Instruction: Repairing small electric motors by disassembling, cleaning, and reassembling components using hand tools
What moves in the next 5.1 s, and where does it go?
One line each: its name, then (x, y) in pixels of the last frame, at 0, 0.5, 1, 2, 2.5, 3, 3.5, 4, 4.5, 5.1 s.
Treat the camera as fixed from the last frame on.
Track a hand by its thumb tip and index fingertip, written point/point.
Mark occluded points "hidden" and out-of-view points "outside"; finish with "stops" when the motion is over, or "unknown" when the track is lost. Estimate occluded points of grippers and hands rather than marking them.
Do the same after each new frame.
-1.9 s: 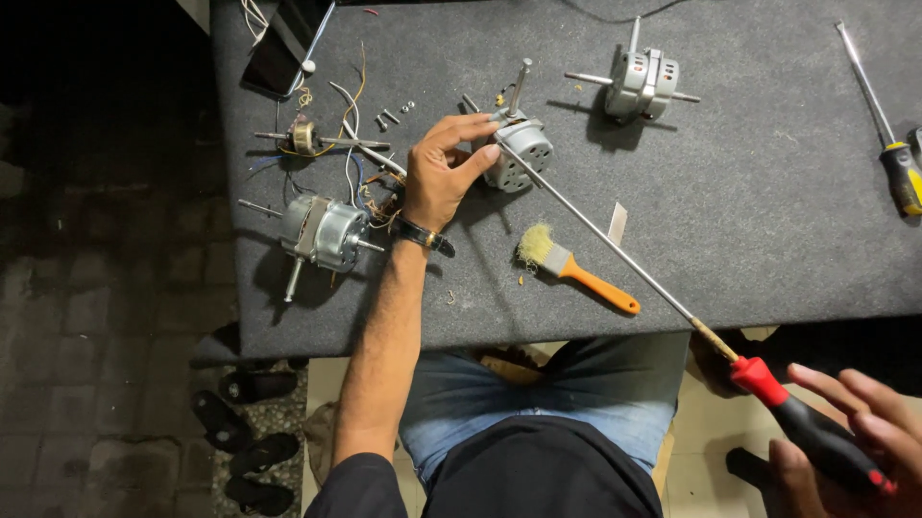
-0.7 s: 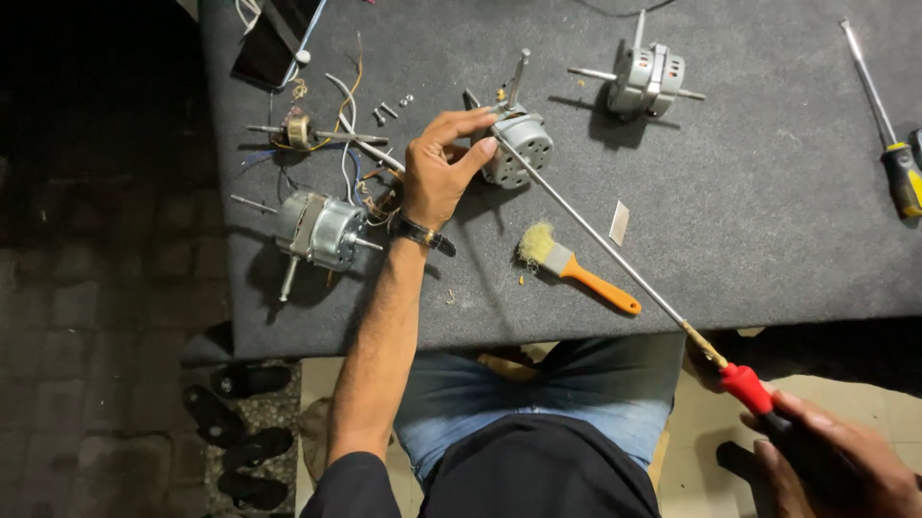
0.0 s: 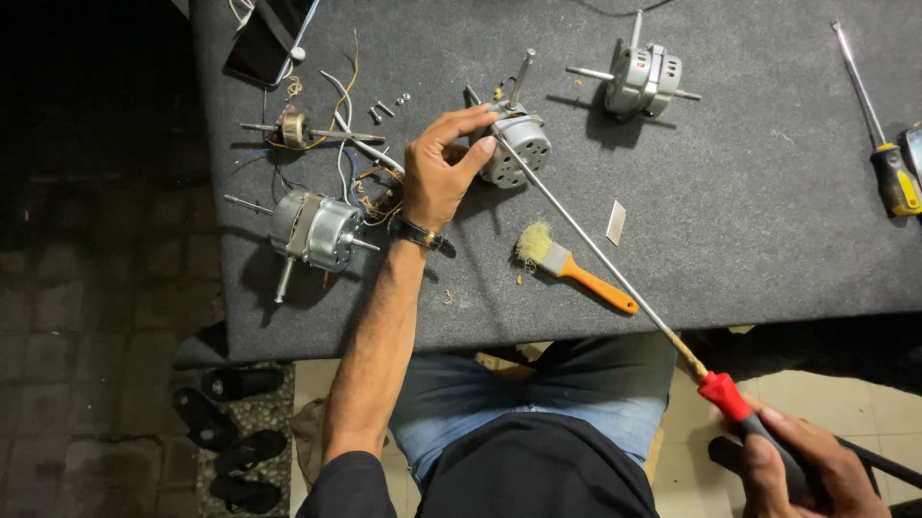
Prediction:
long screwdriver with red and black handle: (668, 332) (680, 321) (674, 327) (680, 325) (676, 327) (690, 314) (757, 296) (734, 252) (734, 249) (680, 247)
silver motor with round vent holes: (513, 150) (516, 139) (516, 142) (521, 143) (517, 143) (523, 142) (525, 132) (545, 134) (546, 138) (545, 171)
left hand: (490, 140)/(496, 117) (506, 168)/(496, 102) (505, 167)/(498, 105) (507, 163)/(506, 104) (505, 164)/(502, 104) (525, 185)/(513, 97) (532, 166)/(520, 72) (567, 160)/(545, 52) (577, 173)/(562, 97) (566, 202)/(575, 115)
right hand: (760, 431)/(771, 412) (739, 423)/(769, 383) (739, 421)/(757, 391) (758, 401)/(768, 390) (745, 420)/(754, 391) (772, 397)/(761, 371) (854, 420)/(820, 387) (786, 395)/(755, 345) (757, 407)/(741, 349) (678, 379)/(675, 323)

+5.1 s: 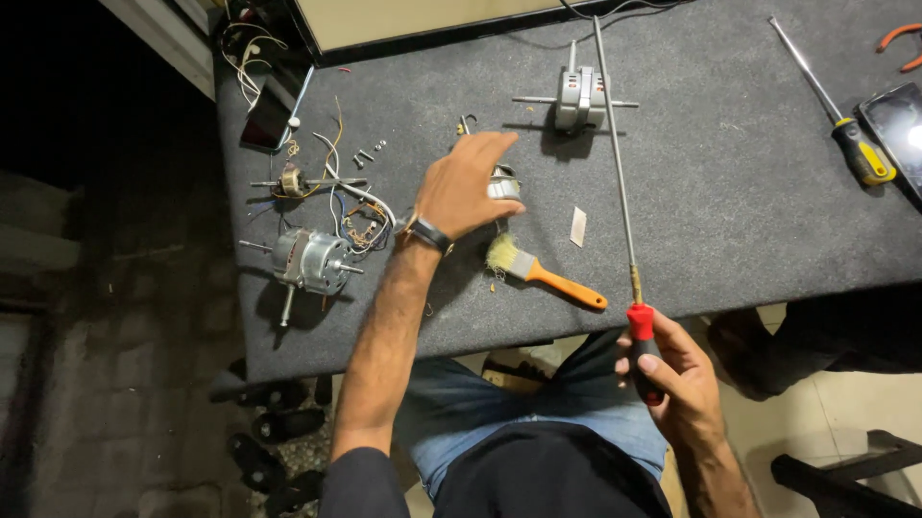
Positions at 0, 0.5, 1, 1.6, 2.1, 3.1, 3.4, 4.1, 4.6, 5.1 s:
long screwdriver with red and black handle: (628, 237) (610, 221) (563, 191) (610, 197) stops
silver motor with round vent holes: (498, 187) (482, 188) (476, 182) (467, 189) (468, 178) (474, 175) (475, 175) (480, 182) stops
small steel bolt: (366, 155) (366, 155) (366, 155) hidden hidden (492, 162) (496, 164) hidden hidden hidden
left hand: (522, 212)/(515, 135) (496, 216)/(476, 159) (495, 208)/(468, 149) (490, 201)/(471, 164) (489, 195)/(463, 158) (485, 196)/(463, 139) (485, 197)/(464, 139) (485, 209)/(468, 148) (484, 209)/(468, 146) (379, 142)/(376, 131)
right hand: (642, 362)/(640, 311) (661, 299)/(664, 259) (593, 206)/(590, 186) (358, 137)/(365, 140) (351, 118)/(322, 104) (495, 165)/(496, 157) (497, 167)/(500, 160) (494, 176)/(500, 150) (499, 176)/(501, 157) (496, 179)/(500, 159)

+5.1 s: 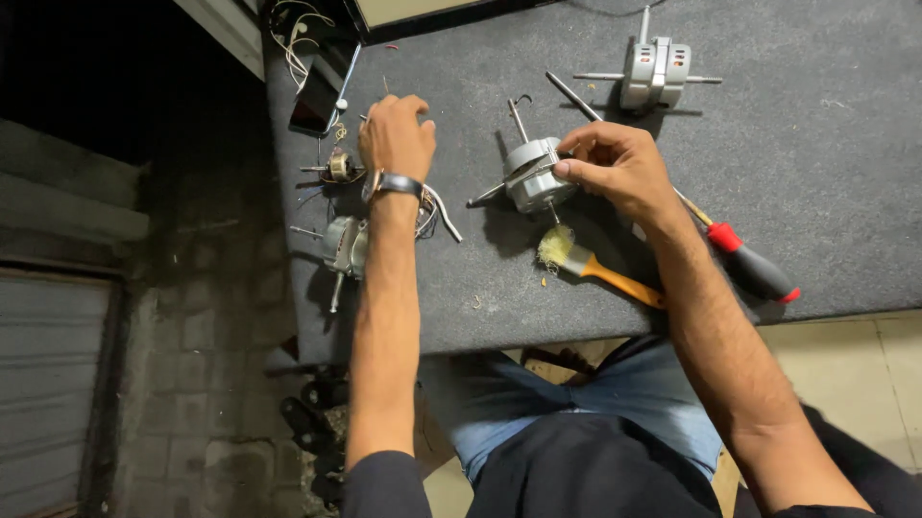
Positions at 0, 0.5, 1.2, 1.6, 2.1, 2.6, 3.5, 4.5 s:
long screwdriver with red and black handle: (678, 194) (678, 194) (678, 194) (678, 194) (678, 194) (678, 194) (678, 194) (739, 307)
left hand: (429, 126)/(426, 115) (430, 123)/(426, 125) (554, 144)/(554, 140) (555, 145)/(554, 141) (554, 143)/(560, 143) (573, 191)/(568, 140) (564, 190)/(553, 137) (551, 178)/(538, 137)
right hand: (556, 170)/(561, 148) (555, 170)/(561, 148) (560, 172)/(565, 150) (560, 172)/(567, 150) (560, 172)/(567, 150) (563, 167)/(569, 148) (661, 196)/(678, 173) (828, 387)/(832, 363)

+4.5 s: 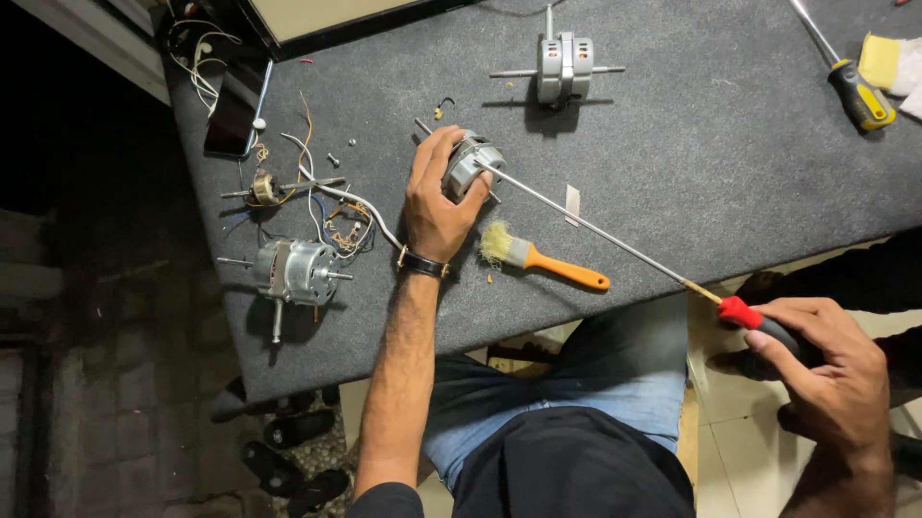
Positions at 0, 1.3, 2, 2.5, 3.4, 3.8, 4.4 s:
right hand: (755, 335)/(755, 313) (755, 380)/(776, 344) (753, 380)/(774, 353) (760, 373)/(779, 342) (753, 369)/(764, 338) (741, 371)/(765, 325) (824, 349)/(795, 330)

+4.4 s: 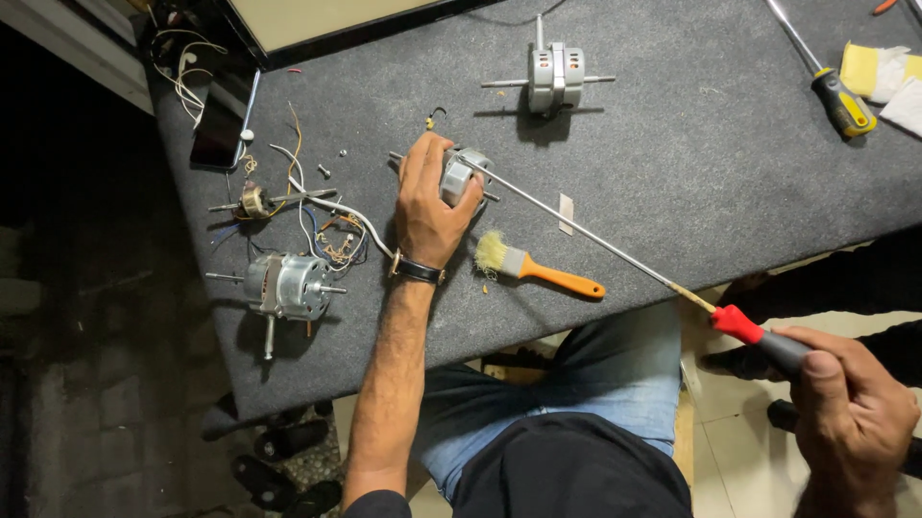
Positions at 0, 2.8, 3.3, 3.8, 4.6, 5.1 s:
long screwdriver with red and black handle: (663, 279) (800, 308) (759, 294) (757, 308) (701, 275) (708, 277)
silver motor with round vent holes: (461, 178) hidden (481, 193) (491, 198) (473, 188) (474, 190)
right hand: (816, 348)/(787, 331) (882, 415)/outside (904, 401)/(920, 342) (899, 422)/outside outside/(841, 332) (880, 386)/(861, 318)

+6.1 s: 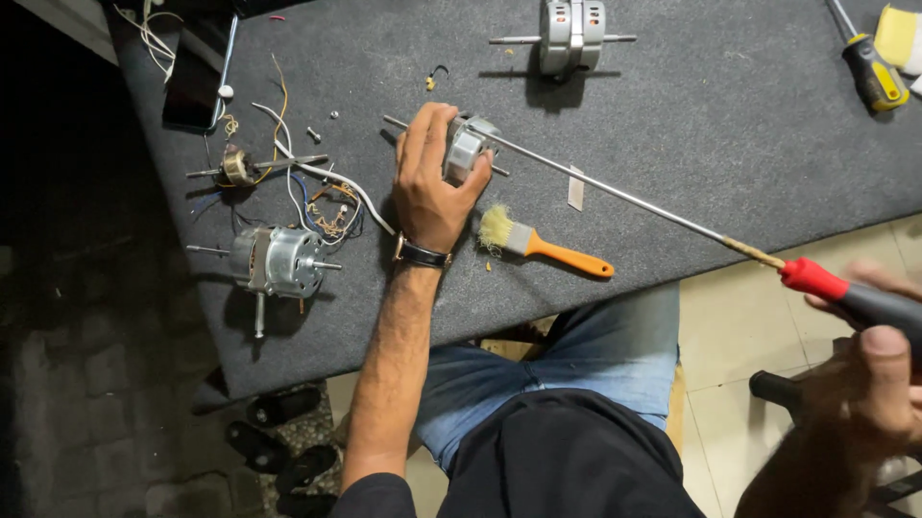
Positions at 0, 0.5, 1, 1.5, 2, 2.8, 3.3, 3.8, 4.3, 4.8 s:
right hand: (880, 330)/(860, 290) (886, 323)/(887, 285) (878, 325)/(880, 280) (880, 324)/(874, 287) (892, 316)/(866, 296) (864, 322)/(866, 279) unknown

